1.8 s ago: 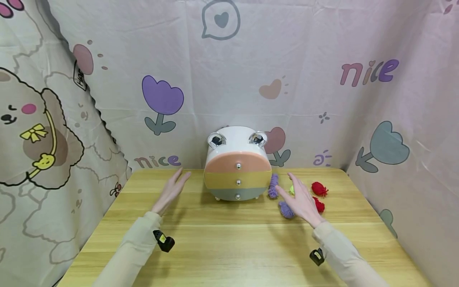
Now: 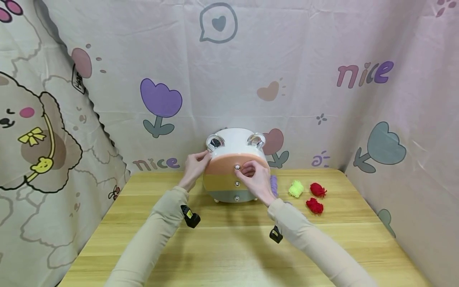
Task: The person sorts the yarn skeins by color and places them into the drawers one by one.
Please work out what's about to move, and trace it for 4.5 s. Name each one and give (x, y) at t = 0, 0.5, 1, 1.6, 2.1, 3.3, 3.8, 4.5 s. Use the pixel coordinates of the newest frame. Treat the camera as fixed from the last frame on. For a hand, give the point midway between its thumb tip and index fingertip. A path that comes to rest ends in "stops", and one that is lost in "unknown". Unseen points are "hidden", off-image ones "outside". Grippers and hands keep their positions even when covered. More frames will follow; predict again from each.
peach plastic drawer: (236, 165) (236, 165) (236, 165) (236, 165) (236, 167) (237, 178) stops
right hand: (234, 171) (232, 170) (231, 170) (232, 170) (231, 174) (232, 191) (232, 195) (233, 197)

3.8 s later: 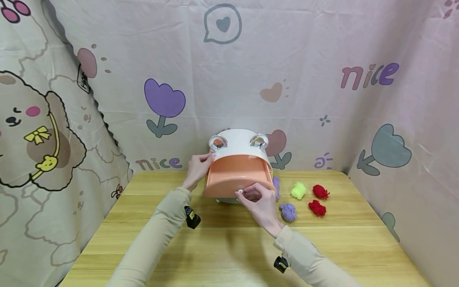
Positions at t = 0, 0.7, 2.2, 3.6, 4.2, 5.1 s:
right hand: (234, 196) (236, 198) (322, 202) (317, 208) (316, 209) (314, 211)

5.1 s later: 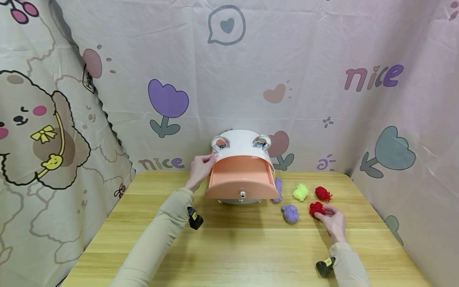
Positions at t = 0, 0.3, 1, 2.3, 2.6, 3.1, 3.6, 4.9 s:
red yarn skein: (317, 210) (317, 210) (315, 194) (276, 164) (262, 162) (246, 161) (224, 172) (224, 172)
right hand: (317, 213) (317, 213) (315, 197) (275, 166) (261, 163) (245, 162) (242, 160) (311, 157)

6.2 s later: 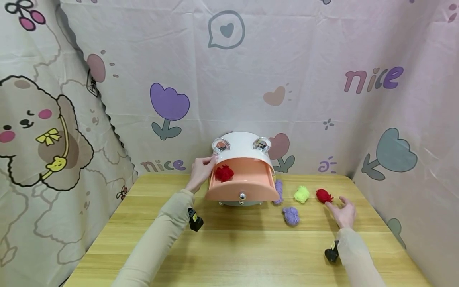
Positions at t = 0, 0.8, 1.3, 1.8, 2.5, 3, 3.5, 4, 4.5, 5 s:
red yarn skein: (324, 195) (324, 195) (323, 196) (322, 195) (320, 195) (320, 194) (319, 194) (317, 184) (306, 168) (292, 159)
right hand: (332, 203) (328, 203) (324, 200) (322, 199) (323, 200) (318, 196) (318, 197) (316, 184) (305, 169) (291, 160)

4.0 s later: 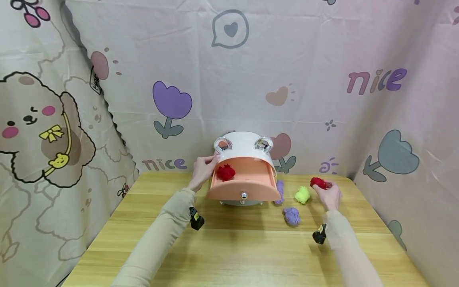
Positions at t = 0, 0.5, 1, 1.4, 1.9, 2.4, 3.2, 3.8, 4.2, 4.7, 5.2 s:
red yarn skein: (318, 184) (308, 169) (295, 159) (282, 157) (270, 159) (237, 179) stops
right hand: (318, 185) (307, 170) (293, 160) (281, 159) (268, 161) (265, 160) (268, 163) (261, 185) (250, 195) (243, 200) (240, 202)

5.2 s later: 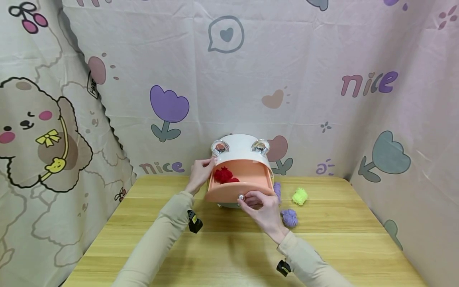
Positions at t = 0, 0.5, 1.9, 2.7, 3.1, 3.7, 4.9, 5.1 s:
peach plastic drawer: (241, 187) (241, 187) (241, 174) (240, 170) stops
right hand: (237, 203) (237, 203) (237, 182) (236, 176) (236, 176) (239, 187) (235, 193) (235, 193)

